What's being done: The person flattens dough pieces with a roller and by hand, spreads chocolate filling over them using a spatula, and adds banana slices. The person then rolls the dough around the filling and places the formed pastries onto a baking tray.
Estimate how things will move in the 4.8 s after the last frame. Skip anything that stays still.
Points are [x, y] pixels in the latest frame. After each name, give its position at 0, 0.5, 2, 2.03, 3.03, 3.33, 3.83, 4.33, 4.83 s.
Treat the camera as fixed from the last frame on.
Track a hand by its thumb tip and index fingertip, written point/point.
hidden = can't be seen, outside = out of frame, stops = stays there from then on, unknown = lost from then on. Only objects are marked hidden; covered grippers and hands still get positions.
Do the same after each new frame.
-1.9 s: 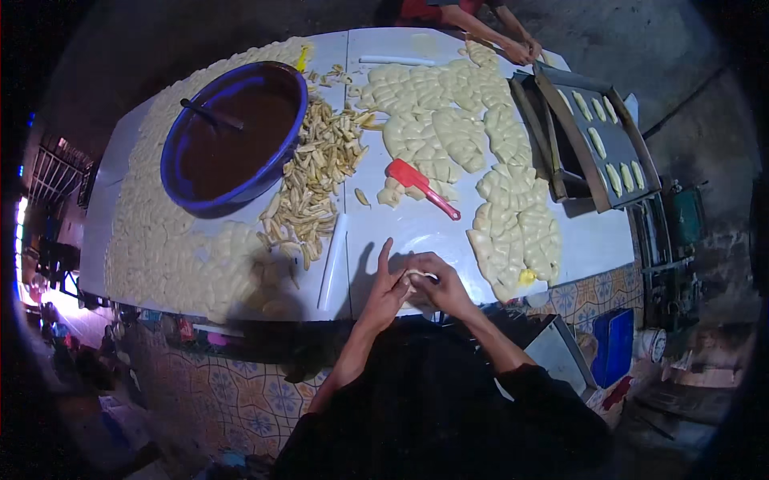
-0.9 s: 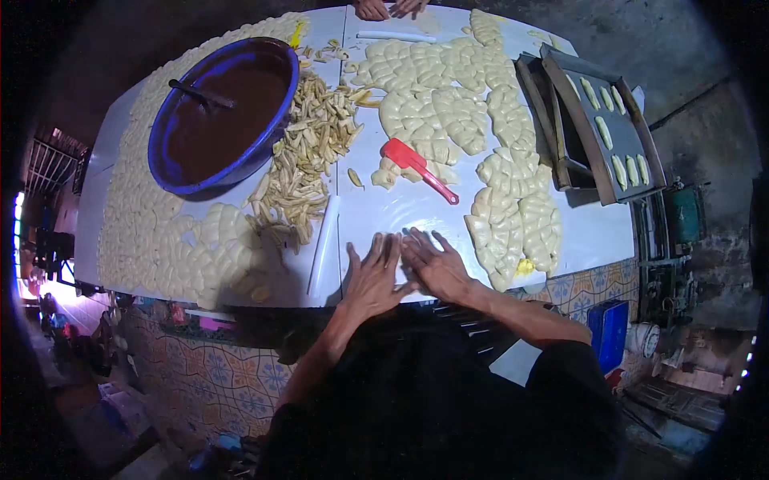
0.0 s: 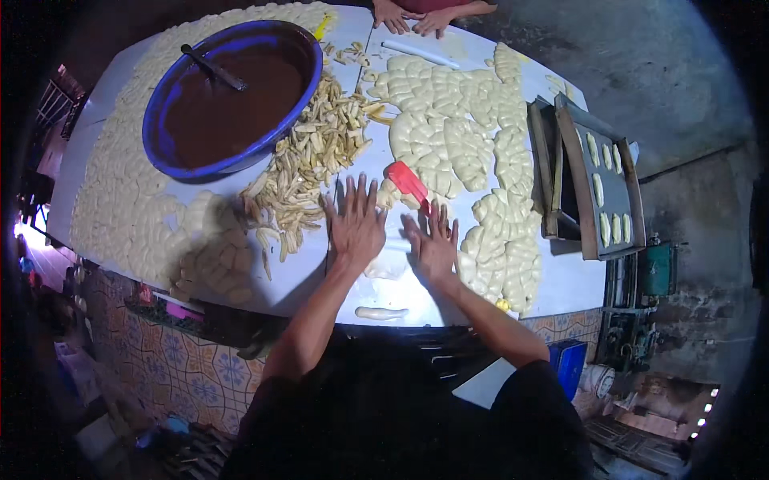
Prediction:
white rolling pin: [387, 244] [381, 250] [330, 267] [329, 264] [324, 258] [320, 258] [319, 258] [313, 251] [313, 251]
red spatula: [417, 193] [417, 193] [282, 114] [288, 111] [412, 283] [427, 295] [432, 197] stops
banana slice: [355, 194] [355, 194] [355, 194] [355, 194] [355, 194] [355, 194] [354, 194] [382, 251] [385, 272]
left hand: [384, 208]/[370, 178] [355, 252]/[362, 235] [339, 278]/[334, 248] [339, 278]/[334, 247] [331, 265]/[327, 237] [329, 260]/[325, 234] [331, 256]/[323, 230] [371, 254]/[376, 241] [373, 280]/[377, 273]
right hand: [411, 230]/[407, 214] [417, 260]/[416, 242] [280, 125]/[270, 123] [281, 128]/[274, 128] [408, 293]/[398, 270] [432, 302]/[419, 274] [355, 194]/[361, 195] [391, 258]/[386, 248] [395, 285]/[393, 274]

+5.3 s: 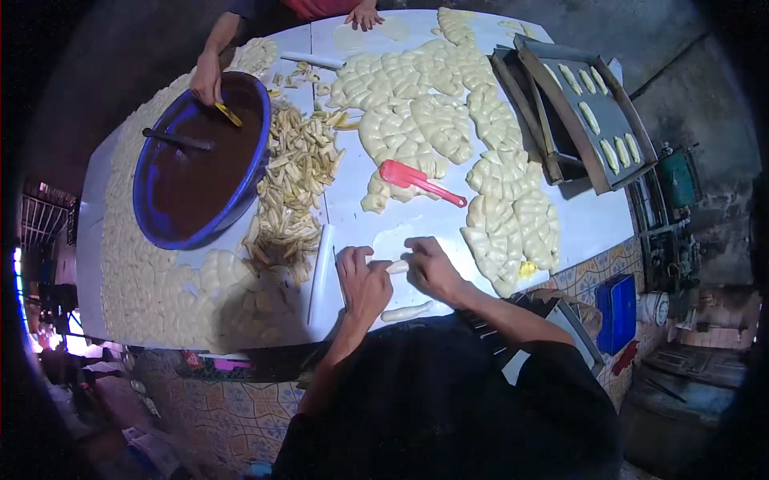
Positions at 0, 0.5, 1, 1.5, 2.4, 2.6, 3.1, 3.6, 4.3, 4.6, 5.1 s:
pale dough piece: [396, 265] [396, 258] [395, 234] [381, 239] [404, 296] [475, 265] [602, 111] [613, 105] stops
rolled dough log: [406, 312] [406, 312] [406, 312] [406, 312] [407, 305] [475, 271] [600, 112] [609, 106] stops
left hand: [387, 270]/[385, 259] [395, 270]/[380, 244] [385, 255]/[382, 228] [377, 246]/[376, 225] [373, 298]/[376, 280] [389, 265]/[383, 242] [386, 273]/[379, 261] [361, 284]/[356, 278] [370, 299]/[374, 283] [349, 299]/[348, 286] [346, 299]/[341, 287]
right hand: [412, 266]/[405, 253] [405, 269]/[409, 241] [405, 246]/[403, 219] [405, 237]/[393, 215] [396, 298]/[388, 285] [479, 247]/[451, 247] [594, 112]/[595, 97] [615, 133]/[623, 122] [512, 302]/[520, 275] [398, 281]/[404, 251] [365, 315]/[349, 286]

